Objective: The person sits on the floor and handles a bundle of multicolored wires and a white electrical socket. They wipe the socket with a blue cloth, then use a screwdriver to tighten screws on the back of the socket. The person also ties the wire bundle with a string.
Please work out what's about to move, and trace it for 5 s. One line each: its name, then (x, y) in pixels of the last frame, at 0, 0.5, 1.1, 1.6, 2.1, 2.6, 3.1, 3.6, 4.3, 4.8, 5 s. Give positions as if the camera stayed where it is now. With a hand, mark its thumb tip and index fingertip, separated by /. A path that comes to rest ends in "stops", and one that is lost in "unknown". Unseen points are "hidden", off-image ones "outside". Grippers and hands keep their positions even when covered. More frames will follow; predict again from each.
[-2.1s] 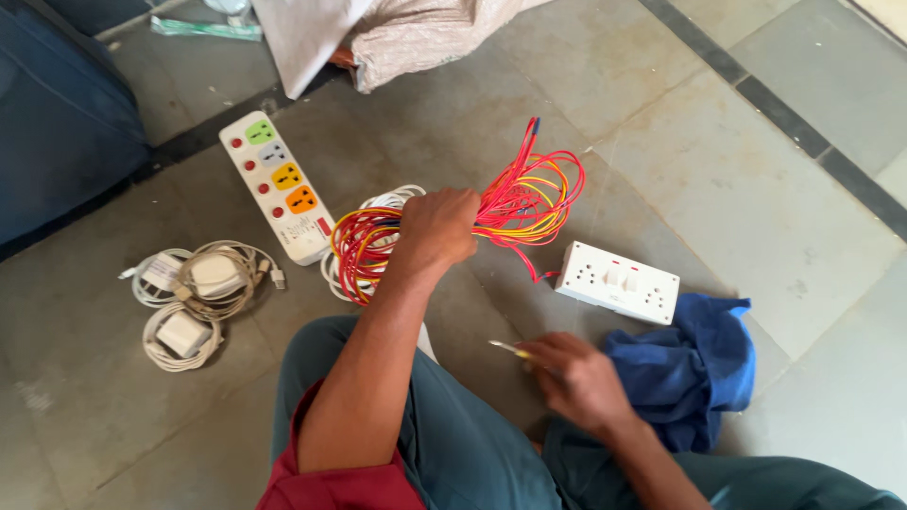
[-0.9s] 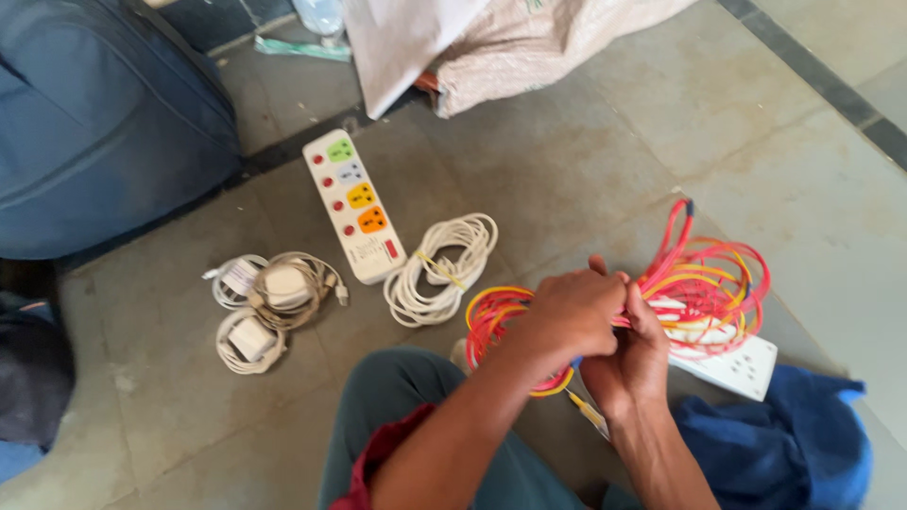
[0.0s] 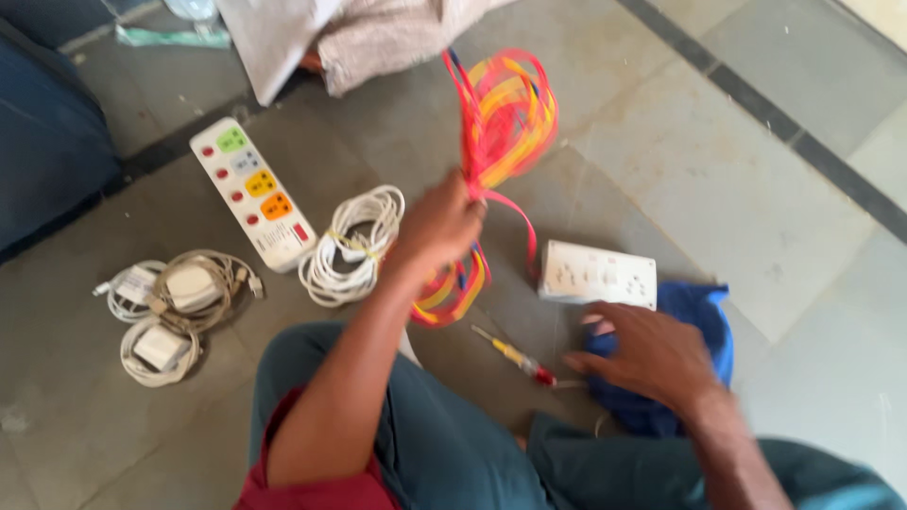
red and yellow wire bundle: (475, 191) (467, 217) (480, 242) (521, 273) (517, 281) (529, 307) (536, 293) (540, 289) (541, 306) (553, 297) (558, 308)
blue cloth: (673, 354) (773, 322) (746, 346) stops
off-white string: (598, 422) (598, 422) (595, 385) (587, 336) (561, 340) (537, 255) (537, 303) (542, 289) (550, 313) (558, 300) (564, 309)
left hand: (482, 201)/(466, 186) (473, 217)/(457, 206) (482, 250)/(471, 236) (532, 294)/(529, 289) (531, 297)/(552, 272) (521, 322)/(532, 305) (540, 318)/(563, 306) (544, 310)/(571, 290) (555, 330)/(557, 318) (566, 323)/(583, 298) (571, 341)/(593, 319)
right hand: (580, 365)/(595, 321) (854, 350)/(851, 306) (599, 381)/(600, 362) (527, 326)/(517, 305) (560, 325)/(546, 322) (545, 184)/(529, 137) (545, 346)/(554, 310) (549, 316)/(549, 301) (572, 310)/(565, 289) (558, 331)/(555, 314) (544, 313)/(550, 286)

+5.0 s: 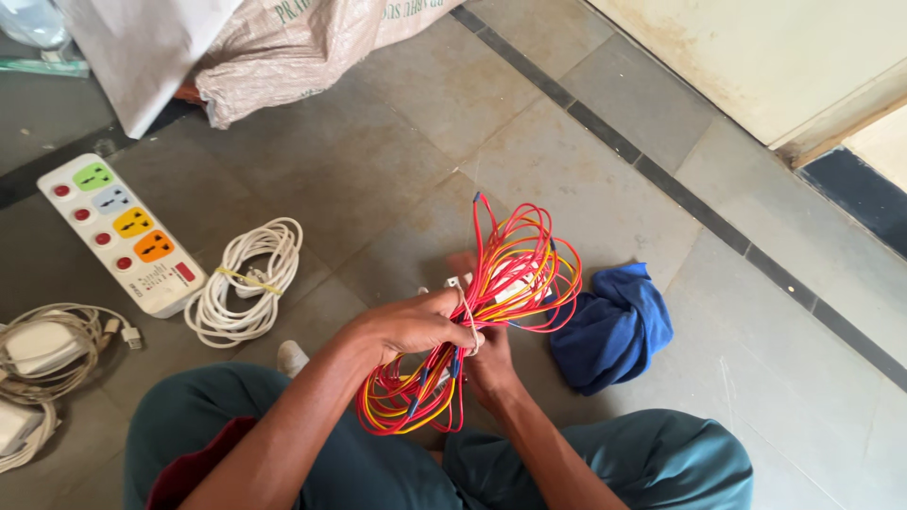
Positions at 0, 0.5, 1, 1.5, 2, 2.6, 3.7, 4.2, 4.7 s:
red and yellow wire bundle: (462, 315) (425, 292) (430, 287) (455, 308) (439, 298) (429, 296) (441, 299) (439, 309) (441, 309)
off-white string: (466, 312) (428, 317) (438, 321) (474, 280) (456, 292) (433, 306) (457, 297) (441, 304) (457, 305)
left hand: (475, 342)/(494, 321) (406, 314)/(409, 308) (434, 292)/(438, 279) (449, 302)/(465, 267) (423, 294)/(436, 286) (431, 309)/(421, 285) (447, 304)/(445, 284) (441, 262)/(449, 283) (449, 320)/(463, 317)
right hand: (451, 323)/(455, 298) (477, 350)/(469, 353) (493, 322)/(466, 303) (477, 257)/(471, 252) (528, 340)/(504, 333) (438, 315)/(423, 301) (471, 305)/(456, 305) (452, 326)/(447, 314) (492, 303)/(471, 287)

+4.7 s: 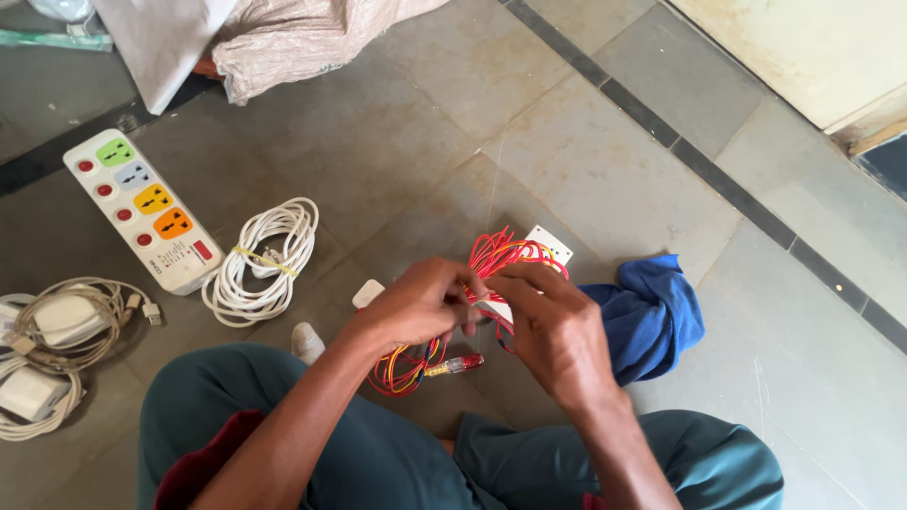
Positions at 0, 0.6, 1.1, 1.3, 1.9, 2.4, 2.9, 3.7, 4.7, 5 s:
off-white string: (473, 297) (466, 289) (456, 293) (455, 290) (465, 296) (454, 301) (454, 305) (445, 303) stops
left hand: (465, 312)/(480, 309) (478, 275)/(481, 293) (455, 255)/(431, 268) (459, 244)/(447, 255) (468, 288)/(480, 286) (455, 243)/(450, 246) (451, 302)/(453, 293) (449, 309)/(447, 299) (412, 262)/(411, 255) (445, 285)/(448, 287)
right hand: (509, 297)/(488, 280) (482, 326)/(462, 308) (493, 329)/(488, 318) (489, 339)/(482, 331) (483, 313)/(480, 299) (502, 318)/(490, 302) (466, 341)/(465, 329) (441, 328)/(454, 312) (486, 349)/(486, 347) (479, 345)/(472, 344)

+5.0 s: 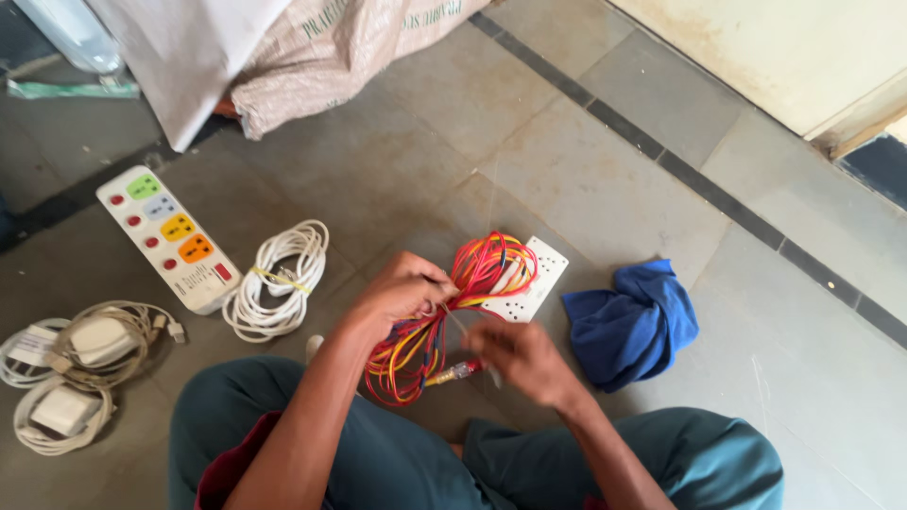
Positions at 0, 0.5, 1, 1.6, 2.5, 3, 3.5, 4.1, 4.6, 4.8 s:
red and yellow wire bundle: (445, 307) (446, 301) (444, 306) (443, 305) (444, 307) (427, 279) (378, 236) (410, 240) (393, 241) (394, 243)
off-white string: (448, 310) (445, 291) (445, 303) (443, 304) (440, 304) (436, 276) (380, 234) (410, 237) (398, 239) (401, 241)
left hand: (449, 292)/(452, 294) (439, 298)/(438, 295) (441, 294)/(440, 287) (439, 303)/(444, 297) (396, 280)/(402, 263) (435, 281)/(428, 264) (387, 237)/(373, 230) (426, 257)/(412, 234) (411, 267)/(376, 210) (410, 268)/(385, 203)
right hand: (482, 344)/(475, 345) (472, 290)/(471, 258) (455, 307)/(463, 293) (449, 309)/(454, 300) (457, 319)/(457, 316) (555, 287)/(557, 282) (530, 324)/(540, 260) (506, 296)/(546, 289) (500, 311)/(545, 280) (506, 310)/(549, 270)

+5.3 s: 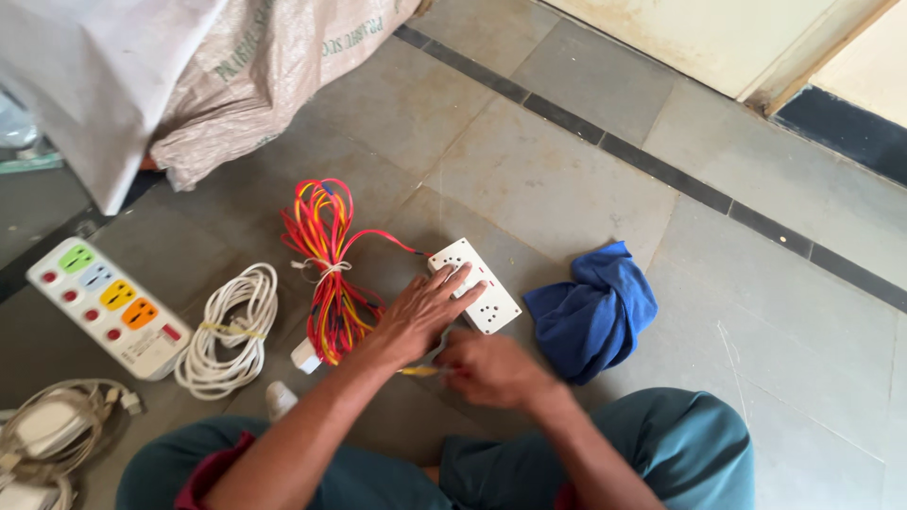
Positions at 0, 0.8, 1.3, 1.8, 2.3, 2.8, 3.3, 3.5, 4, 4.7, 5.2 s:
white socket box: (475, 288) (459, 301) stops
yellow tester screwdriver with red cap: (432, 370) (533, 266) (531, 260) (520, 257) (518, 254) (515, 250) stops
left hand: (442, 316)/(481, 280) (458, 327)/(467, 279) (482, 319)/(475, 280) (481, 323)/(477, 280) (480, 322)/(478, 278) (483, 321)/(479, 280) (479, 321)/(475, 283) stops
right hand: (449, 385)/(439, 373) (539, 257)/(538, 248) (536, 255)/(535, 241) (520, 248)/(526, 230) (519, 242)/(528, 223) (536, 244)/(512, 225) (519, 242)/(518, 221) (519, 236)/(524, 214) (516, 242)/(516, 220) (513, 244)/(516, 227) (521, 243)/(521, 225)

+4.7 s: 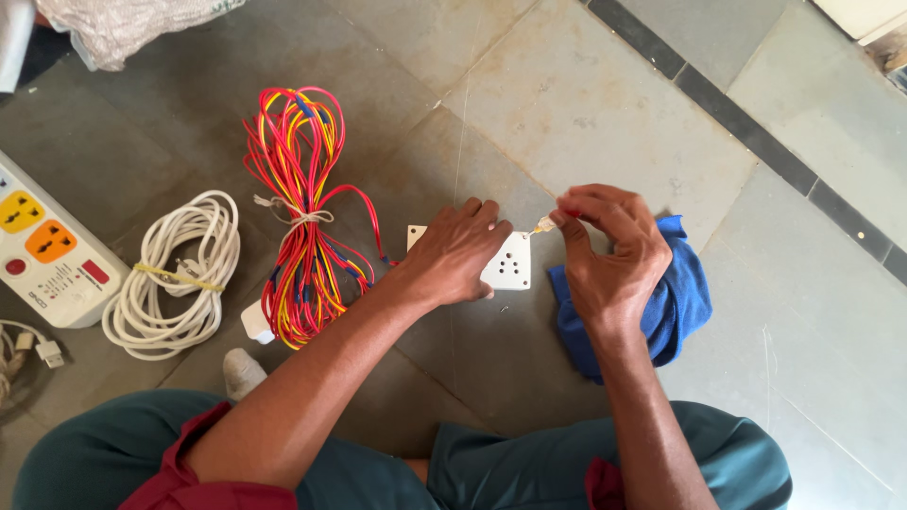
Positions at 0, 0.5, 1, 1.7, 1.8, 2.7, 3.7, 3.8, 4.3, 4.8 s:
yellow tester screwdriver with red cap: (551, 220) (557, 215) (555, 220) (558, 215) (558, 217) (564, 217) (567, 217) (570, 215) stops
left hand: (485, 296)/(498, 237) (485, 295)/(498, 237) (486, 294)/(501, 235) (485, 292)/(501, 236) (485, 293)/(500, 237) (487, 295)/(500, 236) (525, 268)/(530, 229) (523, 261)/(531, 228) (511, 257)/(523, 234) (512, 255)/(526, 233)
right hand: (560, 214)/(571, 193) (570, 214)/(578, 190) (561, 215)/(574, 192) (569, 208)/(577, 185) (576, 209)/(580, 184) (576, 201)/(585, 181) (582, 198)/(590, 181) (585, 203)/(606, 174) (585, 199)/(589, 179) (581, 203)/(587, 181)

